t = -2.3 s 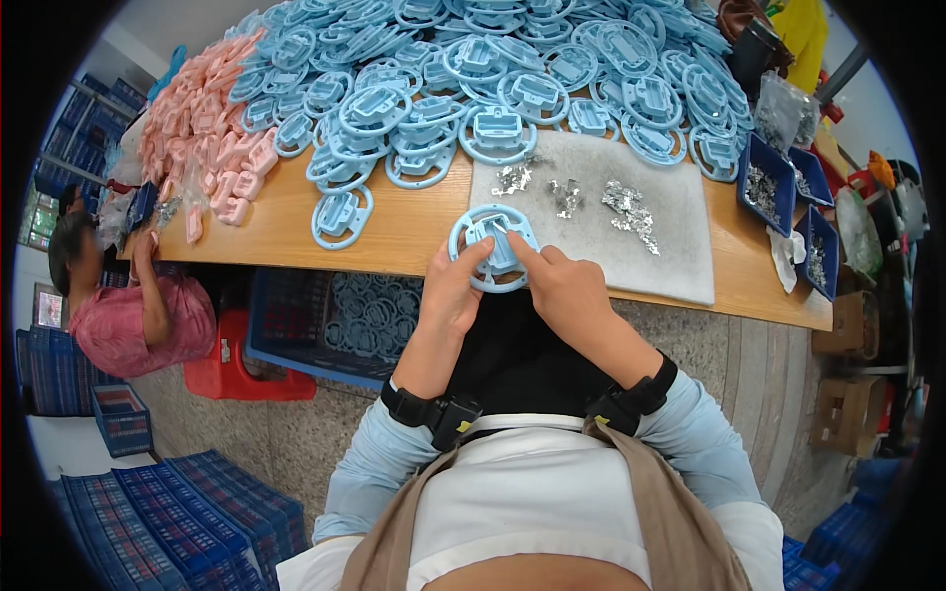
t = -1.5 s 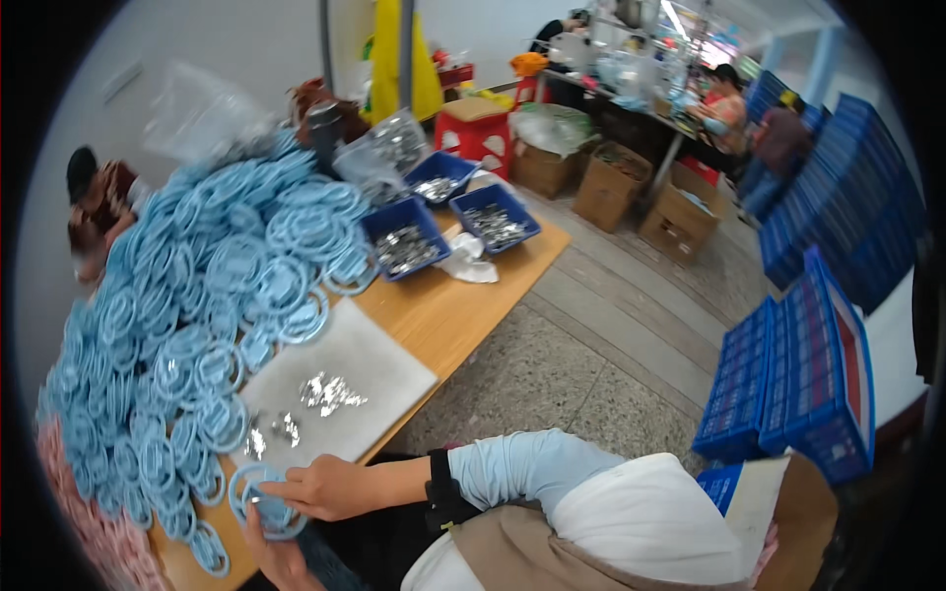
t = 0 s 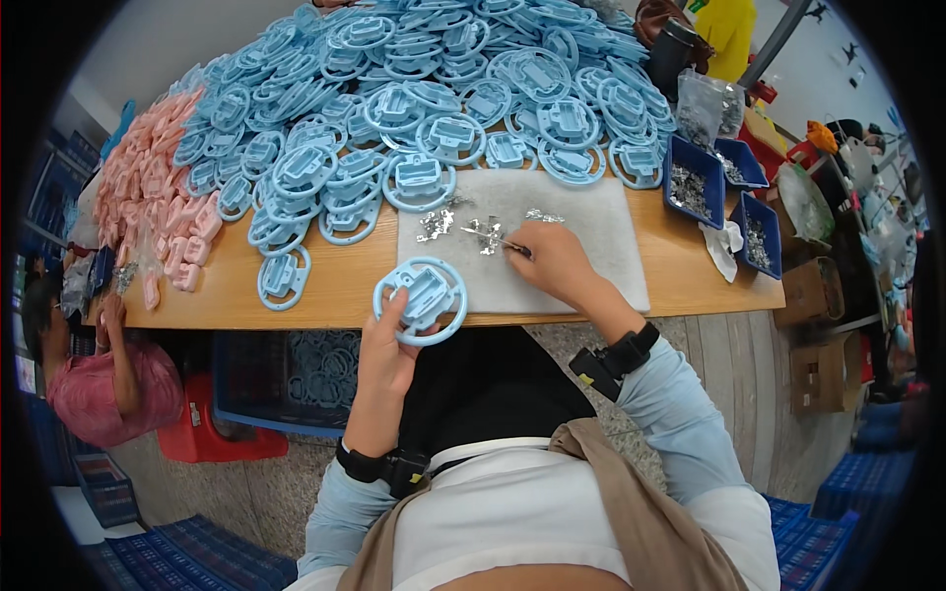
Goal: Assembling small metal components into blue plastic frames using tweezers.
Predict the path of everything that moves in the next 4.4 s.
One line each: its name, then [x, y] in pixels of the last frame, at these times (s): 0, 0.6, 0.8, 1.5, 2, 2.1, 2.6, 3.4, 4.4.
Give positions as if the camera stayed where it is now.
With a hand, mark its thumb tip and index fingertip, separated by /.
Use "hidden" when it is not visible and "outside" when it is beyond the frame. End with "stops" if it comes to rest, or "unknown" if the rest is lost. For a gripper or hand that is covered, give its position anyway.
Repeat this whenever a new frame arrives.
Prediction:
light blue round plastic frame: [420, 300] [440, 304] [444, 295] stops
thin metal tool with dark blue handle: [500, 241] [528, 243] [538, 242] [457, 263] [461, 273] [462, 282] [456, 279] [506, 278] [503, 232]
left hand: [397, 290]/[409, 283] [422, 291]/[424, 284] [429, 290]/[428, 280] [436, 288]/[433, 275] [435, 284]/[433, 277] [435, 284]/[433, 276] [433, 283]/[432, 276] [419, 280]/[434, 274] [431, 272]/[441, 276]
right hand: [516, 248]/[515, 243] [545, 253]/[546, 253] [535, 253]/[535, 249] [453, 272]/[455, 265] [484, 298]/[468, 270] [490, 308]/[470, 281] [487, 308]/[462, 281] [487, 290]/[485, 265] [499, 255]/[499, 248]

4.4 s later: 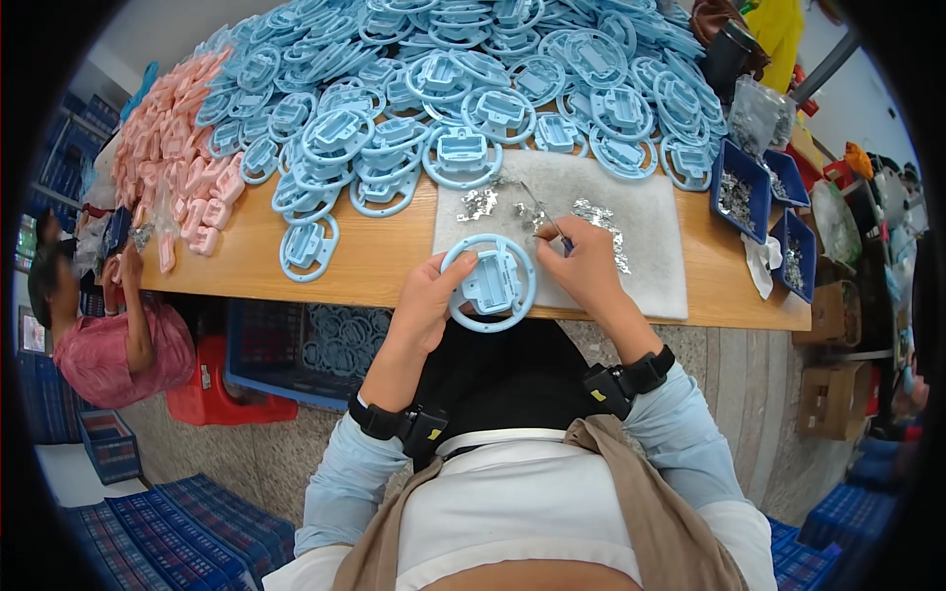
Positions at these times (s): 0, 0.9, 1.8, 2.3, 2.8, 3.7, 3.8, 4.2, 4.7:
light blue round plastic frame: [488, 282] [500, 291] [492, 302] [490, 301] [488, 301] [304, 360] [304, 360] hidden hidden
light blue round plastic frame: [307, 247] [307, 247] [307, 247] [307, 247] [307, 247] [307, 247] [307, 247] [346, 277] [346, 274]
thin metal tool with dark blue handle: [550, 219] [501, 256] [488, 278] [488, 285] [522, 250] [442, 275] [459, 289] [504, 220] [471, 212]
left hand: [471, 255]/[480, 258] [494, 261]/[498, 261] [484, 273]/[490, 273] [483, 275]/[489, 271] [481, 274]/[486, 268] [265, 302]/[256, 294] [276, 260]/[263, 254] [360, 280]/[326, 247] [366, 302]/[341, 242]
right hand: [544, 243]/[544, 235] [516, 274]/[510, 258] [508, 295]/[507, 279] [508, 299]/[504, 273] [505, 280]/[502, 253] [430, 303]/[427, 285] [446, 305]/[443, 296] [502, 229]/[500, 222] [479, 218]/[475, 211]

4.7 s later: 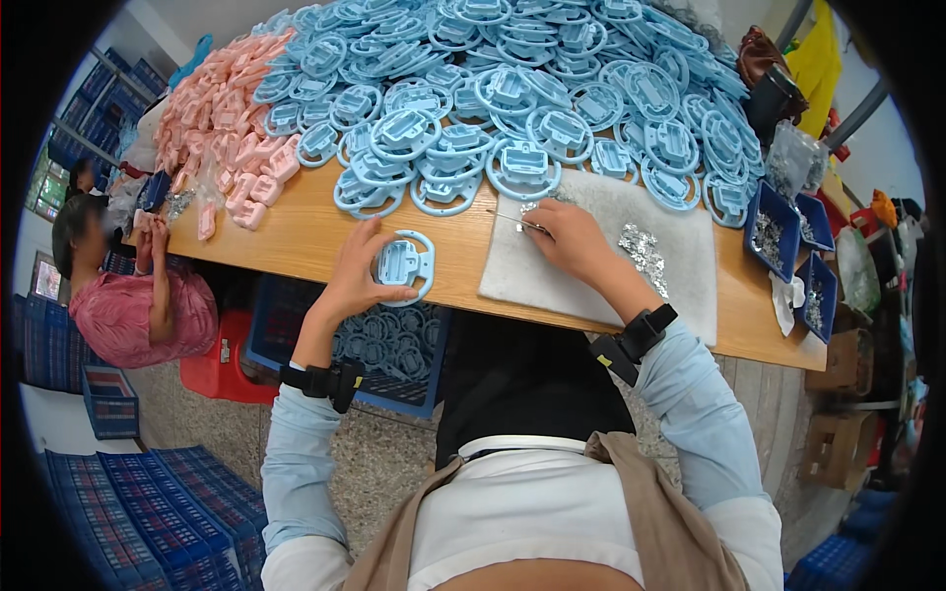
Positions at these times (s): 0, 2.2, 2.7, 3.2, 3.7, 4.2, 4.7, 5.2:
light blue round plastic frame: [399, 266] [524, 281] [522, 272] [528, 273] [530, 277] [530, 308] [560, 345] [541, 273]
thin metal tool with dark blue handle: [526, 223] [535, 241] [535, 250] [533, 261] [575, 245] [559, 265] [559, 301] [635, 285]
left hand: [413, 297]/[396, 235] [520, 307]/[517, 249] [532, 291]/[513, 241] [534, 290]/[516, 242] [541, 300]/[521, 241] [522, 307]/[520, 288] [547, 335]/[550, 325] [522, 277]/[522, 257]
right hand: [533, 230]/[529, 223] [535, 259]/[536, 257] [550, 284]/[540, 253] [551, 300]/[535, 267] [555, 261]/[557, 230] [541, 295]/[538, 262] [572, 315]/[560, 279] [641, 291]/[639, 284]

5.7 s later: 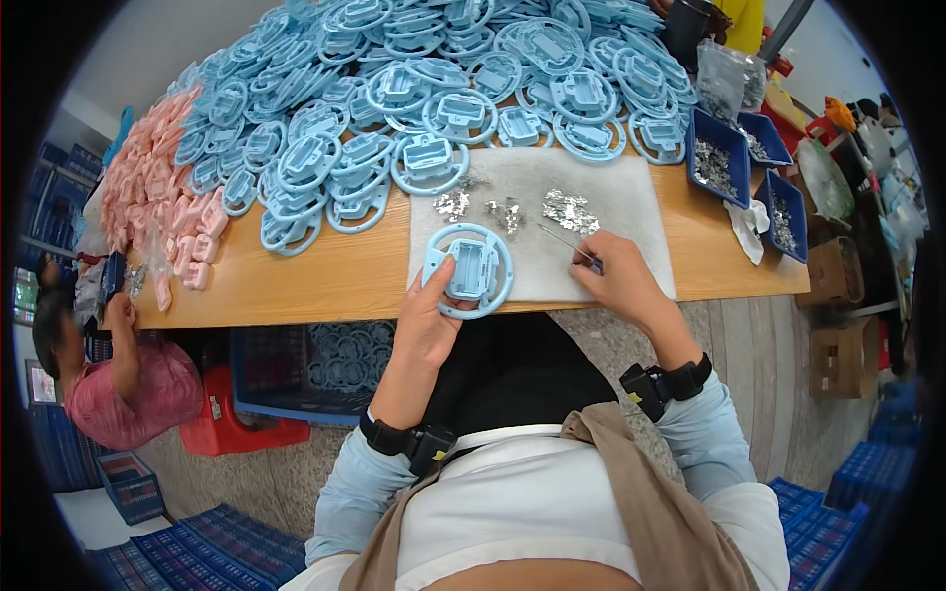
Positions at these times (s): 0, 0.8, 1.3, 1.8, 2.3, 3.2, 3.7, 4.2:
thin metal tool with dark blue handle: [573, 248] [480, 230] [449, 255] [476, 248] [476, 250] [472, 258] [470, 253] [465, 247]
right hand: [576, 267]/[582, 260] [474, 246]/[478, 239] [478, 262]/[470, 250] [501, 285]/[484, 252] [501, 292]/[483, 254] [501, 299]/[479, 261] [494, 293]/[478, 255] [491, 273]/[473, 247]

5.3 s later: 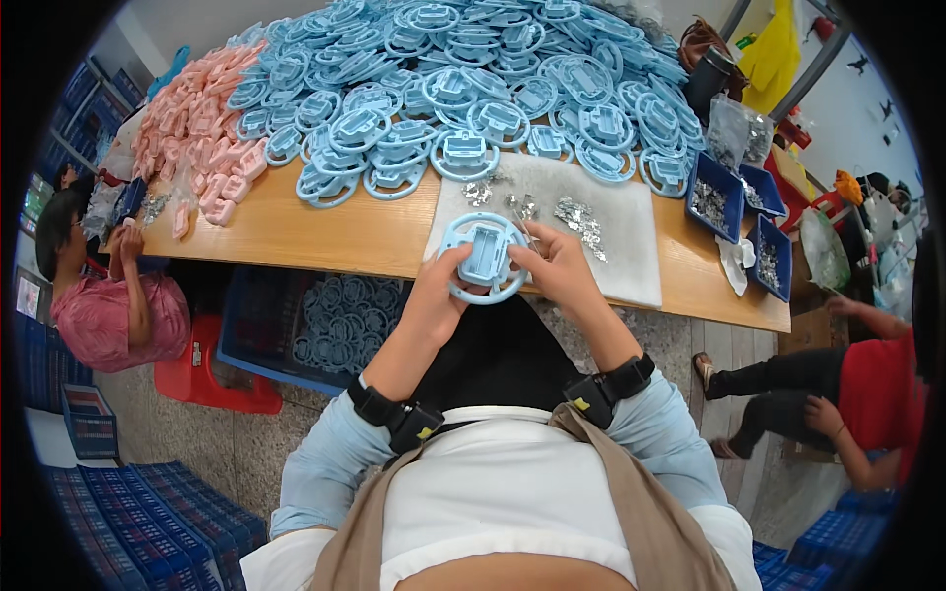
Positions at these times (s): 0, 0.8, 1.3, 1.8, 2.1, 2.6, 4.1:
thin metal tool with dark blue handle: [526, 235] [535, 188] [536, 189] [515, 200] [509, 209] [546, 213] [523, 201]
left hand: [460, 241]/[476, 235] [469, 236]/[477, 241] [462, 239]/[466, 237] [477, 240]/[478, 232] [482, 237]/[482, 224] [483, 217]/[490, 214] [461, 230]/[473, 230]
right hand: [514, 249]/[511, 225] [533, 200]/[528, 194] [541, 199]/[536, 193] [504, 204]/[506, 199] [497, 225]/[499, 220] [522, 230]/[522, 215] [494, 238]/[502, 211]

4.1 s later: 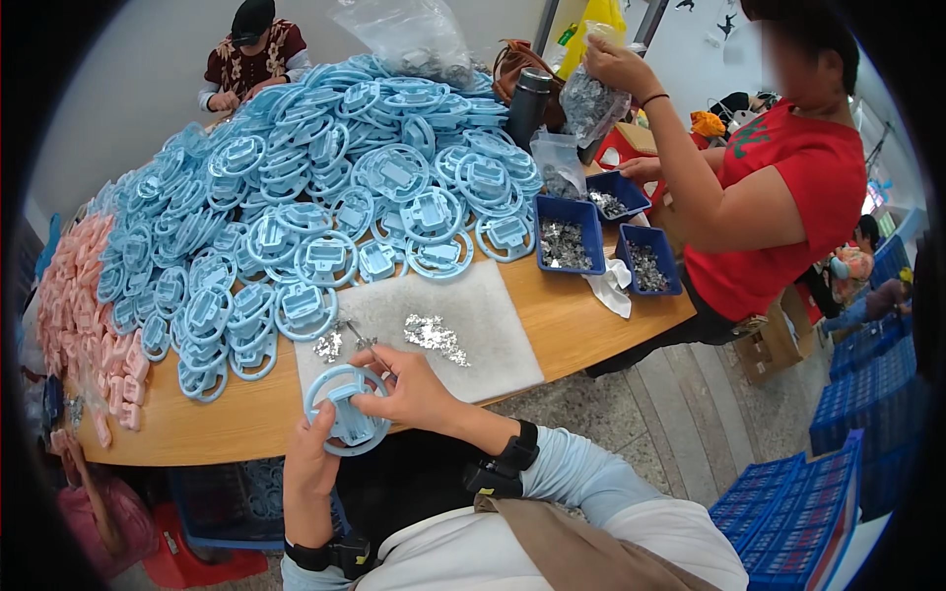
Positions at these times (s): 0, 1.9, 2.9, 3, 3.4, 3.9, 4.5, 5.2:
light blue round plastic frame: [349, 409] [313, 481] hidden hidden hidden hidden hidden hidden
thin metal tool with dark blue handle: [370, 350] [521, 335] [509, 349] [510, 349] [514, 351] [514, 349] [526, 353] [531, 350]
left hand: [326, 403]/[339, 391] [299, 477]/[299, 468] [298, 416]/[290, 413] [286, 416]/[276, 413] [255, 418]/[244, 417] [210, 432]/[195, 434] [206, 436]/[184, 437] [217, 435]/[198, 435]
right hand: [356, 400]/[355, 366] [520, 338]/[529, 343] [517, 348]/[524, 349] [518, 347]/[525, 348] [520, 349]/[527, 348] stops

